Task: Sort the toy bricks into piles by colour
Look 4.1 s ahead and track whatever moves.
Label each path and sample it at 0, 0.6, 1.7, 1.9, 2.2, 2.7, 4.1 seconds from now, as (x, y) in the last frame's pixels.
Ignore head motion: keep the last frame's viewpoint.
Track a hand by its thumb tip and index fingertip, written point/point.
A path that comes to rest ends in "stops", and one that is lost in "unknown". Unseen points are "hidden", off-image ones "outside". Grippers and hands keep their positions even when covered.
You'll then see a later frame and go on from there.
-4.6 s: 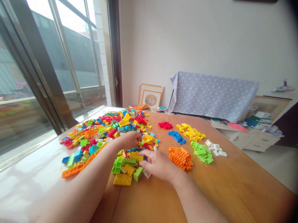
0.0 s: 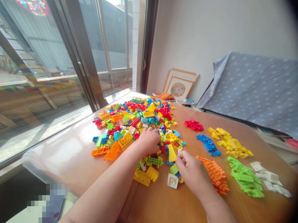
small blue brick: hidden (163, 140) (179, 149) (184, 147) (203, 143) hidden hidden
left hand: (157, 147)/(158, 145) (160, 143)/(164, 139) (182, 148)/(178, 146) (175, 137)/(172, 137) (169, 131)/(167, 131) (170, 118)/(167, 119) (162, 152)/(174, 149)
right hand: (179, 159)/(180, 164) (179, 154)/(177, 154) (180, 153)/(179, 145) (184, 151)/(184, 146) (202, 146)/(203, 141) (212, 143)/(212, 142) (200, 155)/(195, 151)

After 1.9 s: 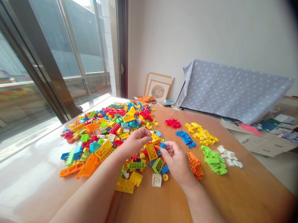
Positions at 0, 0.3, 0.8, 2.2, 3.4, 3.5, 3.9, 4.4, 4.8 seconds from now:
small blue brick: (163, 146) (178, 139) hidden hidden hidden hidden hidden hidden hidden
left hand: (153, 138)/(151, 138) (147, 133)/(146, 134) (146, 120)/(145, 122) (143, 155)/(155, 149) (141, 155)/(143, 152) (140, 153)/(144, 147) (137, 147)/(140, 142) (131, 140)/(135, 136) (131, 140)/(136, 136)
right hand: (163, 149)/(163, 145) (178, 142)/(179, 137) (188, 137)/(188, 137) (178, 151)/(174, 147) (185, 139)/(184, 134) (183, 142)/(182, 137) (168, 147)/(166, 141) (153, 144)/(150, 140) (148, 152)/(143, 151)

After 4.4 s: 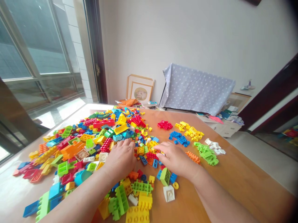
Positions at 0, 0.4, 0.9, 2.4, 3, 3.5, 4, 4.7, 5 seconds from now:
small blue brick: hidden (150, 165) (145, 175) (175, 133) hidden hidden hidden hidden hidden
small blue brick: hidden hidden hidden hidden hidden (147, 168) (149, 163) (151, 155) (158, 152)
left hand: (131, 155)/(135, 149) (132, 155)/(136, 148) (135, 157)/(138, 151) (139, 156)/(141, 159) (139, 157)/(140, 161) (139, 163)/(143, 163) (141, 164)/(144, 164) (149, 159)/(153, 156) (150, 158)/(153, 157)
right hand: (158, 154)/(153, 150) (153, 164)/(147, 164) (144, 180)/(146, 177) (175, 136)/(175, 136) (177, 137)/(176, 137) (158, 178)/(151, 180) (152, 182)/(150, 184) (154, 156)/(151, 153) (160, 150)/(160, 149)

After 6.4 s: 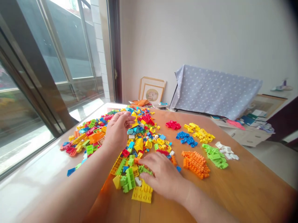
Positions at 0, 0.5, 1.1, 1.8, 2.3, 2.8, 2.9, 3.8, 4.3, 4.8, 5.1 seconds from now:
small blue brick: hidden (126, 169) (126, 169) (126, 169) (128, 168) (136, 165) (136, 166) (162, 135) (182, 129) hidden hidden
left hand: (130, 114)/(130, 115) (125, 111)/(125, 111) (115, 107)/(115, 108) (126, 107)/(126, 107) (133, 109)/(132, 110) (135, 110)/(135, 112) (136, 110)/(136, 112) (160, 140)/(160, 135) (160, 146)/(160, 144) (159, 133)/(158, 132) (153, 121)/(152, 122)
right hand: (142, 176)/(138, 165) (144, 168)/(140, 156) (133, 167)/(131, 166) (135, 163)/(138, 164) (132, 170)/(128, 166) (138, 167)/(136, 164) (138, 167)/(136, 164) (165, 135)/(164, 135) (183, 130)/(184, 130) (189, 134)/(189, 133) (169, 139)/(167, 138)

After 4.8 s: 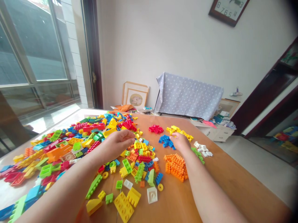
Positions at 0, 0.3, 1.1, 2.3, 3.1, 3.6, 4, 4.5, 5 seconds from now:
small blue brick: hidden hidden hidden (107, 161) (121, 163) (143, 161) (151, 157) (154, 155) (167, 141)
left hand: (137, 141)/(137, 140) (129, 128)/(128, 129) (117, 122)/(117, 125) (113, 120)/(113, 123) (118, 120)/(117, 123) (115, 113)/(114, 114) (123, 113)/(124, 116) (154, 150)/(151, 147) (148, 149)/(146, 147)
right hand: (170, 138)/(170, 136) (150, 145)/(148, 145) (110, 173)/(111, 172) (108, 163)/(106, 164) (119, 164)/(119, 168) (144, 161)/(143, 162) (154, 154)/(151, 155) (155, 151)/(152, 152) (168, 141)/(166, 143)

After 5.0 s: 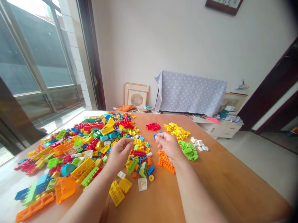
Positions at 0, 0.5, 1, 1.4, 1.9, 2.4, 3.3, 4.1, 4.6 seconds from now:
left hand: (136, 143)/(135, 142) (130, 141)/(129, 143) (133, 147)/(133, 146) (130, 163)/(135, 160) (129, 158)/(130, 158) (127, 163)/(128, 163) (122, 155)/(124, 159) (114, 150)/(120, 149) (113, 150)/(117, 151)
right hand: (156, 136)/(156, 138) (168, 135)/(168, 135) (165, 133)/(164, 131) (151, 146)/(149, 144) (140, 165)/(143, 164) (149, 169)/(145, 165) (141, 162)/(131, 156) (128, 155)/(122, 155) (129, 139)/(128, 137)

